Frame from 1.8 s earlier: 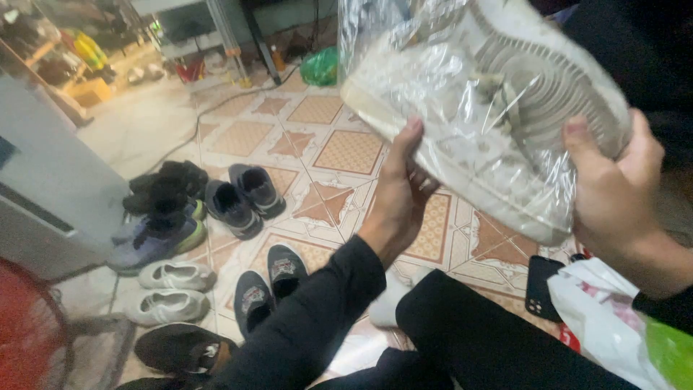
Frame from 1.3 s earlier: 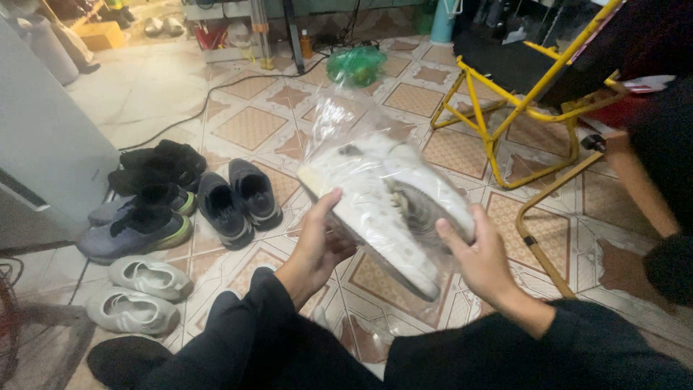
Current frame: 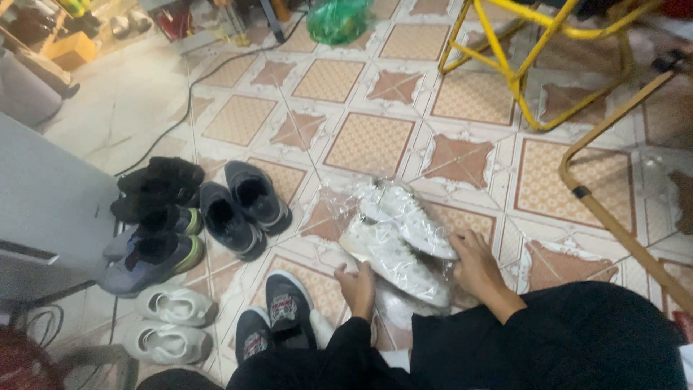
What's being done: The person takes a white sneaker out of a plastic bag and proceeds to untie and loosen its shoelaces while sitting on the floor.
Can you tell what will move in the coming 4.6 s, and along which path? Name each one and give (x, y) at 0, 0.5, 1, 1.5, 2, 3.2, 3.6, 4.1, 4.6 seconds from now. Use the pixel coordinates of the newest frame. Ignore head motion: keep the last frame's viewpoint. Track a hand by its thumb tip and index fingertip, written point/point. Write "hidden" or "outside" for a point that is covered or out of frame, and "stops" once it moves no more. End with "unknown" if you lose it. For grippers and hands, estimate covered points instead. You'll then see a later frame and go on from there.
white lace-up sneaker: (407, 219) (404, 223) (393, 239) (404, 232) (397, 234) (388, 280) (389, 287) stops
white lace-up sneaker: (392, 263) (399, 274) (381, 270) (402, 266) (413, 267) (522, 216) stops
clear plastic bag: (388, 236) (388, 240) (377, 250) (387, 249) (414, 246) (528, 207) stops
left hand: (362, 263)/(366, 269) (353, 204)/(331, 180) (301, 226)/(311, 224) (349, 259)/(333, 253) (347, 277)/(340, 261) (385, 299)/(375, 296) (377, 279)/(373, 287) (302, 256)/(302, 263) (336, 276)/(331, 284)
right hand: (465, 268)/(449, 243) (462, 268)/(443, 254) (467, 244)/(449, 227) (468, 230)/(458, 210) (506, 210)/(504, 205) (411, 303)/(412, 296) (417, 288)/(418, 288) (498, 273)/(498, 272) (462, 285)/(461, 269)

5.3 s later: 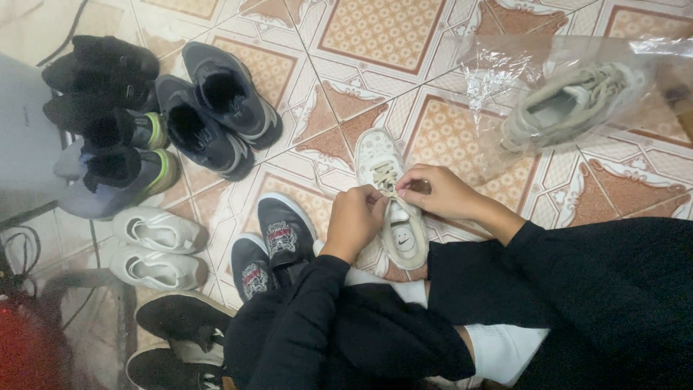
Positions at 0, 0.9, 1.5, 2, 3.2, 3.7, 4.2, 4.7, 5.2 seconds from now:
white lace-up sneaker: (390, 197) (391, 205) (394, 213) (400, 215) (401, 210) (406, 218) (408, 218) (414, 222) (416, 226)
left hand: (382, 203)/(382, 199) (371, 201)/(375, 203) (360, 185)/(365, 189) (248, 183)/(191, 185) (383, 225)/(375, 211) (380, 224)/(376, 205) (384, 224)/(377, 205) (384, 223)/(377, 198) (381, 222)/(371, 194)
right hand: (402, 197)/(400, 192) (399, 199)/(398, 198) (417, 187)/(414, 190) (540, 158)/(546, 164) (407, 213)/(409, 218) (422, 226)/(425, 237) (428, 250)/(431, 241) (429, 296)/(431, 266) (438, 314)/(433, 317)

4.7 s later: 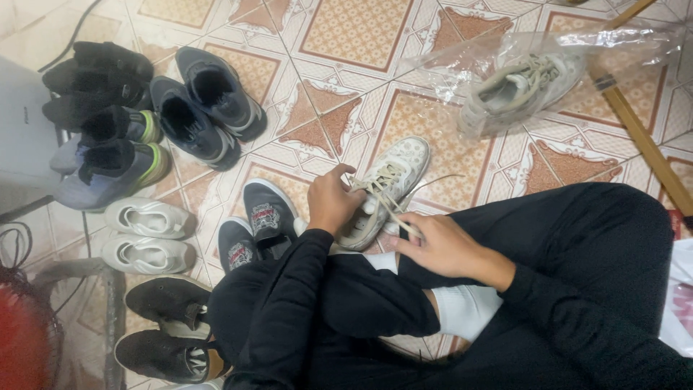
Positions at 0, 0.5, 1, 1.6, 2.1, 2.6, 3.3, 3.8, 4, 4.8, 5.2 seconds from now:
white lace-up sneaker: (383, 191) (384, 190) (387, 190) (390, 184) (376, 181) (368, 182) (373, 177) (373, 182) (377, 186) stops
left hand: (358, 195)/(351, 174) (355, 194)/(346, 171) (366, 199)/(368, 172) (373, 190)/(371, 187) (342, 165)/(351, 165) (328, 157)/(330, 160) (223, 140)/(234, 170) (359, 176)/(358, 167) (375, 181)/(374, 176) (363, 189)/(357, 191) (325, 158)/(326, 162)
right hand: (397, 249)/(399, 227) (400, 253)/(399, 261) (451, 257)/(446, 254) (377, 220)/(372, 187) (396, 189)/(382, 171) (391, 183)/(400, 179) (400, 175)/(407, 171) (396, 189)/(397, 160) (395, 200)/(394, 167) (388, 195)/(402, 191) (388, 191)/(404, 192)

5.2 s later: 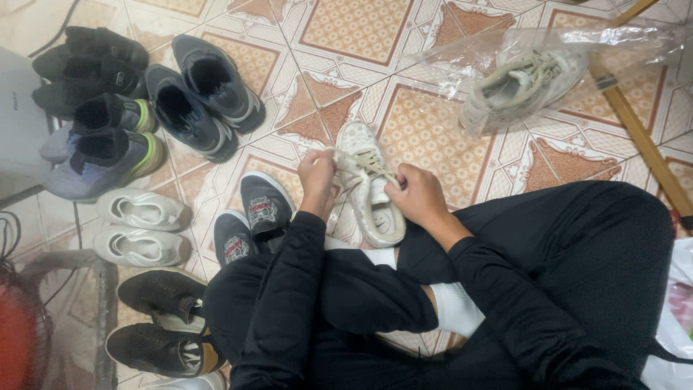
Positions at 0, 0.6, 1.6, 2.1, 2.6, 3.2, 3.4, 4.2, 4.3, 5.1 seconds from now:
left hand: (322, 151)/(323, 155) (288, 147)/(293, 151) (270, 151)/(267, 153) (285, 182)/(281, 188) (344, 212)/(338, 211) (378, 174)/(379, 172) (381, 173)/(379, 173) (360, 167)/(366, 165) (364, 166)/(368, 164) (194, 157)/(144, 188)
right hand: (386, 186)/(401, 188) (388, 186)/(403, 189) (386, 185)/(399, 189) (392, 180)/(404, 187) (384, 178)/(392, 161) (386, 180)/(392, 161) (386, 179)/(393, 160) (392, 171)/(390, 162) stops

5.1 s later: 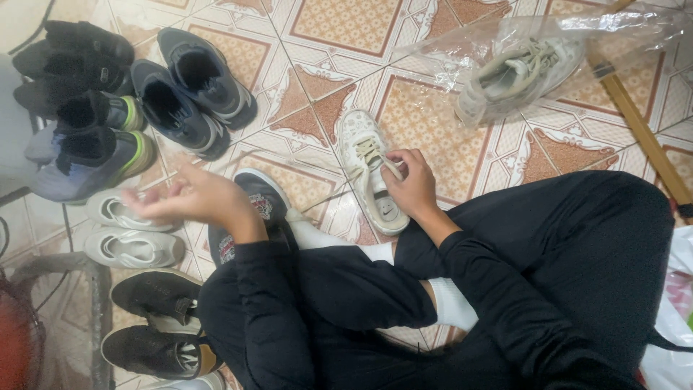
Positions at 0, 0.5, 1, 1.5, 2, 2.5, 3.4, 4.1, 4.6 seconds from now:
white lace-up sneaker: (371, 170) (367, 168) (381, 174) (384, 176) (383, 188) (383, 191) (386, 197) stops
left hand: (180, 160)/(128, 194) (368, 178)/(358, 180) (357, 176)/(358, 173) (353, 174)/(354, 168) (356, 178)/(359, 170) (353, 179)/(357, 170) (379, 198)/(372, 176) (376, 194)/(365, 189) (381, 211)/(378, 204)
right hand: (385, 169)/(390, 159) (376, 172)/(371, 162) (379, 179)/(386, 183) (401, 159)/(390, 180) (409, 158)/(380, 170) (415, 180)/(386, 182) (417, 125)/(380, 100) (394, 212)/(396, 209) (394, 205)/(398, 202)

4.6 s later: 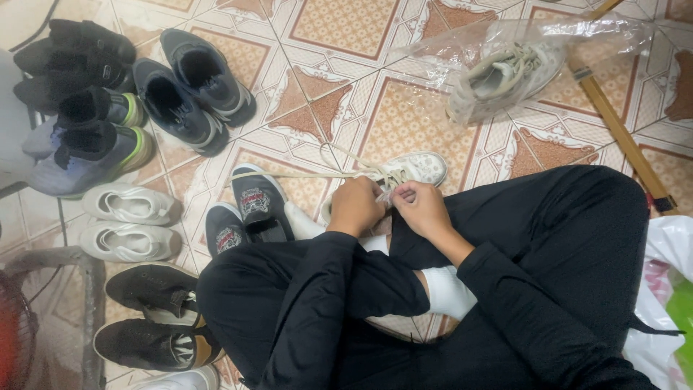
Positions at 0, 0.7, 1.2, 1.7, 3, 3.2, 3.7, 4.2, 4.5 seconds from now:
white lace-up sneaker: (388, 188) (387, 187) (379, 182) (366, 175) (359, 170) (357, 167) (356, 164) stops
left hand: (379, 203)/(377, 198) (375, 199)/(371, 193) (369, 192)/(364, 185) (357, 184)/(347, 175) (351, 180)/(340, 170) (352, 179)/(341, 168) (356, 182)/(348, 168) (371, 173)/(351, 152) (363, 183)/(354, 159)
right hand: (392, 198)/(395, 196) (399, 187)/(400, 187) (386, 217)/(386, 206) (387, 226)/(378, 213) (503, 247)/(463, 215) (476, 194)/(444, 191) outside (376, 349)/(372, 354) (382, 187)/(378, 190)

